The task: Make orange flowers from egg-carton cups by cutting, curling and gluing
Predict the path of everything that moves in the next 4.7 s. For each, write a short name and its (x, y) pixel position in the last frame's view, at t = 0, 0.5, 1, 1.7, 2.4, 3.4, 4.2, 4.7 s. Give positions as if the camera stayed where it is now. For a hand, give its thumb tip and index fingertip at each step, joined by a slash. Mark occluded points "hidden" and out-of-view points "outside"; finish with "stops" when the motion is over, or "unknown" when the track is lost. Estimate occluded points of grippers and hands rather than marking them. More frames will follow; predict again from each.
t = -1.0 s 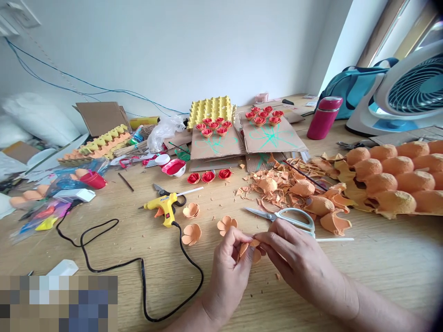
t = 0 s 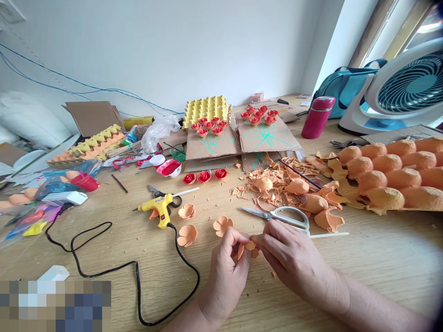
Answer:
left hand: (250, 243)/(248, 248) (253, 241)/(252, 242) (252, 245)/(254, 230) (250, 246)/(256, 233) (252, 240)/(256, 237) (252, 241)/(252, 244) (252, 243)/(254, 247) (252, 245)/(255, 248)
right hand: (262, 242)/(262, 255) (261, 240)/(256, 243) (264, 240)/(254, 243) (263, 241)/(259, 249) (266, 243)/(260, 253) (266, 239)/(260, 250) (266, 242)/(259, 251) (264, 243)/(262, 254)

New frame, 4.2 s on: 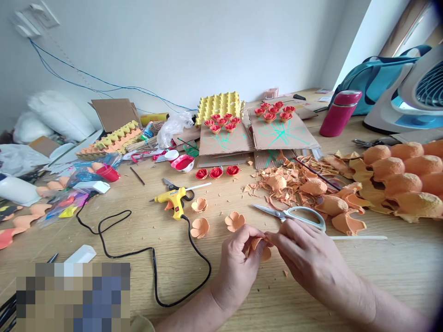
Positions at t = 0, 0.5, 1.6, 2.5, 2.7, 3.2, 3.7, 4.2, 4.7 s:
orange egg-carton flower with curled petals: (260, 245) (259, 247) (259, 246) (257, 244) (258, 243) (257, 242) (259, 240) (261, 239) (258, 235)
thin white stick: (325, 238) (320, 238) (319, 238) (317, 234) (317, 235) (314, 235) (314, 243) (318, 247) (315, 247)
left hand: (264, 240)/(266, 243) (264, 241)/(267, 245) (262, 242)/(262, 245) (264, 239)/(260, 243) (265, 239)/(261, 243) (265, 235)/(260, 239) (261, 235)/(268, 231) (259, 238)/(268, 233) (259, 234)/(265, 229)
right hand: (279, 239)/(271, 248) (277, 240)/(274, 252) (276, 240)/(270, 248) (275, 239)/(267, 243) (274, 238)/(267, 243) (272, 238)/(267, 242) (274, 237)/(268, 240) (274, 237)/(267, 239) (275, 237)/(268, 234)

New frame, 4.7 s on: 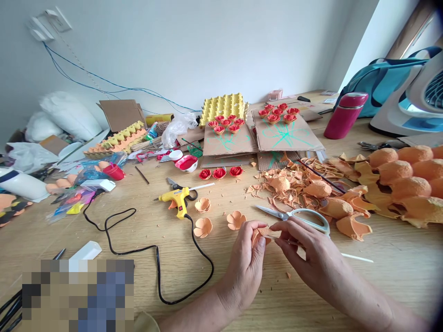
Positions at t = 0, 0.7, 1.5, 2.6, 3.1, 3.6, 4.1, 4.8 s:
orange egg-carton flower with curled petals: (262, 235) (265, 238) (263, 239) (263, 246) stops
thin white stick: (319, 249) (326, 246) (327, 246) (331, 245) (331, 243) (325, 240) stops
left hand: (262, 235)/(268, 230) (271, 241)/(272, 231) (263, 240)/(269, 234) (272, 239)/(269, 244) (270, 238)/(265, 245) stops
right hand: (278, 238)/(271, 235) (278, 236)/(272, 240) (280, 239)/(269, 241) (282, 241)/(275, 251) (282, 243)/(274, 252) (279, 239)/(274, 247) stops

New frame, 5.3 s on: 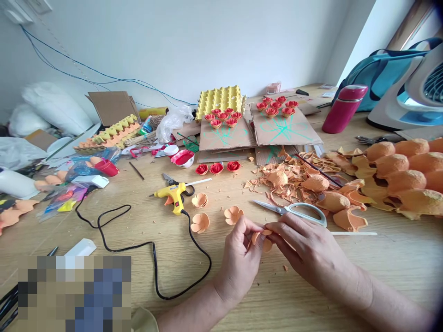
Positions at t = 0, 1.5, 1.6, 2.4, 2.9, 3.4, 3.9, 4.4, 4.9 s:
orange egg-carton flower with curled petals: (262, 239) (259, 231) (260, 230) (263, 235) stops
thin white stick: (321, 232) (323, 231) (323, 232) (327, 237) (328, 237) (329, 236) (330, 234) (325, 233) (322, 234)
left hand: (266, 232)/(262, 236) (266, 231)/(267, 224) (265, 235)/(267, 219) (269, 239)/(271, 225) (263, 236)/(268, 227) (265, 230)/(268, 232) stops
right hand: (273, 235)/(269, 239) (278, 226)/(276, 230) (279, 226)/(277, 230) (277, 230)/(272, 234) (277, 233)/(270, 237) (281, 233)/(273, 241) (281, 233)/(276, 244) (276, 229)/(271, 234) (275, 231)/(270, 234)

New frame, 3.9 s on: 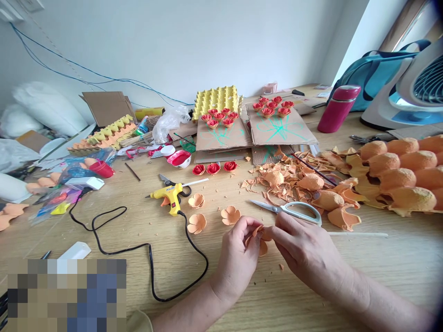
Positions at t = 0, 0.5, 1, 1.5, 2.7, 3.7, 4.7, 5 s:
orange egg-carton flower with curled petals: (259, 237) (257, 235) (256, 236) (258, 236) (257, 238) (257, 239) (262, 252) (256, 236)
thin white stick: (325, 232) (320, 231) (317, 233) (317, 232) (315, 232) (321, 233) (333, 223) (331, 223)
left hand: (262, 229)/(263, 231) (261, 230)/(264, 233) (261, 229)/(262, 233) (263, 228)/(263, 235) (260, 232)/(261, 234) (267, 231)/(258, 237) (254, 242)/(267, 240) (253, 237)/(263, 229)
right hand: (277, 232)/(272, 244) (272, 228)/(268, 234) (271, 230)/(266, 234) (272, 231)/(267, 237) (271, 231)/(267, 237) (271, 234)/(269, 240) (280, 219)/(278, 223) (278, 218)/(278, 224)

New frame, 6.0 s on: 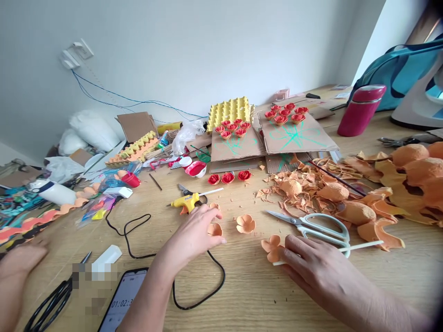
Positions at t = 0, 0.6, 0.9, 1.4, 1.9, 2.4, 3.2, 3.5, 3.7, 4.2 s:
orange egg-carton flower with curled petals: (273, 248) (273, 248) (273, 248) (273, 248) (273, 248) (273, 248) (284, 249) (285, 249) (286, 247) (285, 245)
thin white stick: (329, 253) (329, 253) (329, 253) (328, 253) (329, 252) (330, 251) (343, 244) (343, 245) (345, 245) (341, 247)
orange egg-carton petal cup: (215, 231) (214, 233) (215, 236) (230, 220) (245, 222) (250, 223) (278, 244) (279, 243) (280, 242) (278, 236)
orange egg-carton petal cup: (246, 224) (246, 224) (246, 224) (246, 224) (246, 224) (252, 226) (275, 248) (276, 247) (276, 245) (276, 239)
left hand: (221, 238)/(223, 222) (216, 240)/(223, 224) (208, 251)/(219, 228) (231, 228)/(236, 222) (247, 233)/(251, 214) (251, 233)/(258, 210) (285, 264)/(295, 243) (286, 263)/(293, 239) (285, 261)/(294, 237) (279, 239)/(290, 235)
right hand: (283, 258)/(284, 266) (289, 256)/(283, 264) (286, 258)/(285, 266) (289, 254)/(283, 263) (296, 254)/(285, 264) (291, 252)/(288, 262) (295, 238)/(300, 250) (295, 237)/(303, 250) (296, 237)/(305, 250) (297, 239)/(311, 257)

